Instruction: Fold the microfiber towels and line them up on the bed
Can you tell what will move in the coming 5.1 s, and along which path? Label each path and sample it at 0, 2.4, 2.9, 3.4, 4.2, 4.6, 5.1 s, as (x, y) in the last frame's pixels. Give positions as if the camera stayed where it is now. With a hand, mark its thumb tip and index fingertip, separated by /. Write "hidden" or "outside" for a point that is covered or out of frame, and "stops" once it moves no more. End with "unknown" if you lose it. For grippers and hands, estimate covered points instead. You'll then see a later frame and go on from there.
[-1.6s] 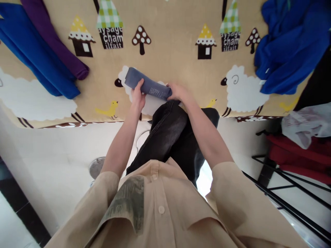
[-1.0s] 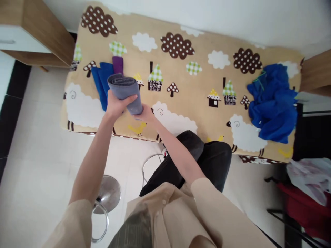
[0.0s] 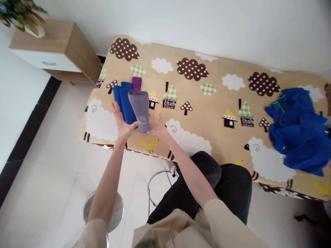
blue microfiber towel: (306, 156) outside hidden hidden hidden hidden hidden
right hand: (146, 133)/(160, 114) (289, 167)/(289, 164) unknown

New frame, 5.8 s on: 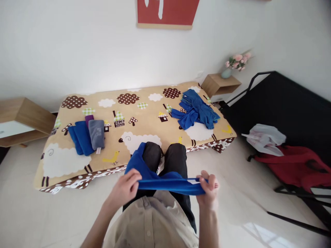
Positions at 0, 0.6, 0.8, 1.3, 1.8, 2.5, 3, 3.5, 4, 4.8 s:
blue microfiber towel: (158, 182) (174, 181) (164, 178) (149, 174) (136, 148) (142, 133) (141, 125) (142, 132) (143, 136) (143, 135)
left hand: (134, 178)/(142, 180) (125, 179)/(132, 177) (101, 174)/(106, 169) (79, 174)/(81, 171) (54, 137)/(54, 137) (81, 138)/(82, 139) (90, 121)/(90, 120) (106, 151)/(109, 150) (105, 156)/(107, 155) (140, 152)/(140, 152)
right hand: (199, 178)/(210, 192) (235, 187)/(251, 204) (235, 179)/(247, 194) (212, 167)/(213, 168) (204, 124)/(205, 124) (199, 120)/(199, 120) (188, 109)/(186, 107) (179, 134)/(177, 134) (180, 141)/(181, 140) (184, 138)/(184, 139)

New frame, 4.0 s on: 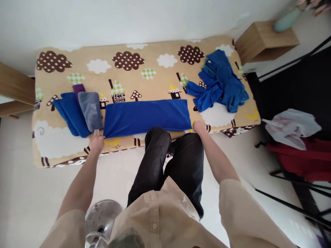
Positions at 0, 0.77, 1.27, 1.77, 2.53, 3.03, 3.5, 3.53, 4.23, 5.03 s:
blue microfiber towel: (205, 96) (205, 96) (207, 87) stops
left hand: (103, 141)/(105, 138) (143, 136)/(143, 135) (144, 136)/(143, 138) (145, 137)/(144, 137) (146, 136)/(145, 136) (143, 136)/(144, 136) (141, 137)/(143, 137) (142, 137)/(144, 137) (141, 136)/(142, 137) (122, 112)/(122, 112)
right hand: (192, 126)/(193, 124) (197, 123)/(196, 123) (198, 92)/(200, 92) unknown

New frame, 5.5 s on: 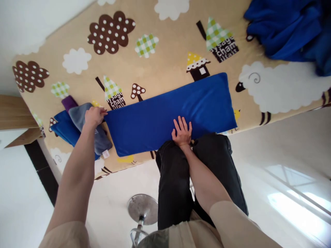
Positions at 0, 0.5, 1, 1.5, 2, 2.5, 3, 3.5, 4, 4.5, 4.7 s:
blue microfiber towel: (168, 116) (159, 116) stops
left hand: (106, 112)/(104, 112) (130, 134)/(123, 127) (121, 118)/(111, 112) (141, 143)/(134, 135) (142, 142)/(134, 134) (142, 142)/(135, 135) (143, 143)/(135, 134) (143, 143)/(135, 135) (142, 143)/(135, 135) (140, 143)/(133, 135) (161, 134)/(156, 124)
right hand: (174, 131)/(173, 119) (175, 130)/(174, 119) (175, 130)/(174, 119) (175, 129)/(174, 119) (176, 130)/(175, 119) (227, 120)/(234, 111) (185, 109)/(184, 98) (212, 81)/(217, 69) (184, 133)/(187, 122) stops

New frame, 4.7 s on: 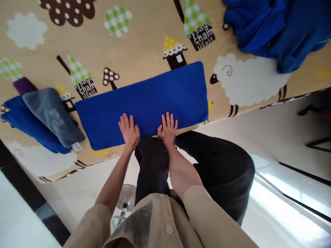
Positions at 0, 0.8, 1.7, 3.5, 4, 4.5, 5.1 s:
blue microfiber towel: (145, 105) (145, 105) (145, 105) (147, 108) (146, 107) (140, 107) (143, 96)
left hand: (137, 126)/(131, 115) (95, 138)/(87, 131) (84, 113)/(72, 109) (149, 141)/(150, 143) (148, 140)/(149, 138) (141, 139)/(144, 142) (86, 135)/(92, 142)
right hand: (161, 126)/(162, 115) (161, 128)/(162, 116) (160, 127)/(161, 116) (124, 81)/(130, 83) (122, 89)/(127, 86) (121, 85)/(122, 79) (146, 31)/(157, 27)

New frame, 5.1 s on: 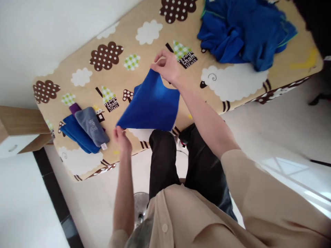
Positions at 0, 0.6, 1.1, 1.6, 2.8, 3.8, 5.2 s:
blue microfiber towel: (152, 105) (137, 94) (136, 126) (149, 112) (132, 96) (148, 114) (149, 113)
left hand: (118, 124)/(120, 131) (62, 98)/(70, 101) (64, 130)/(63, 135) unknown
right hand: (150, 65)/(154, 63) (183, 59)/(186, 66) (192, 108)/(205, 104) (215, 112)/(223, 110) (165, 102)/(169, 99) (175, 130)/(180, 125) (158, 82)/(159, 84)

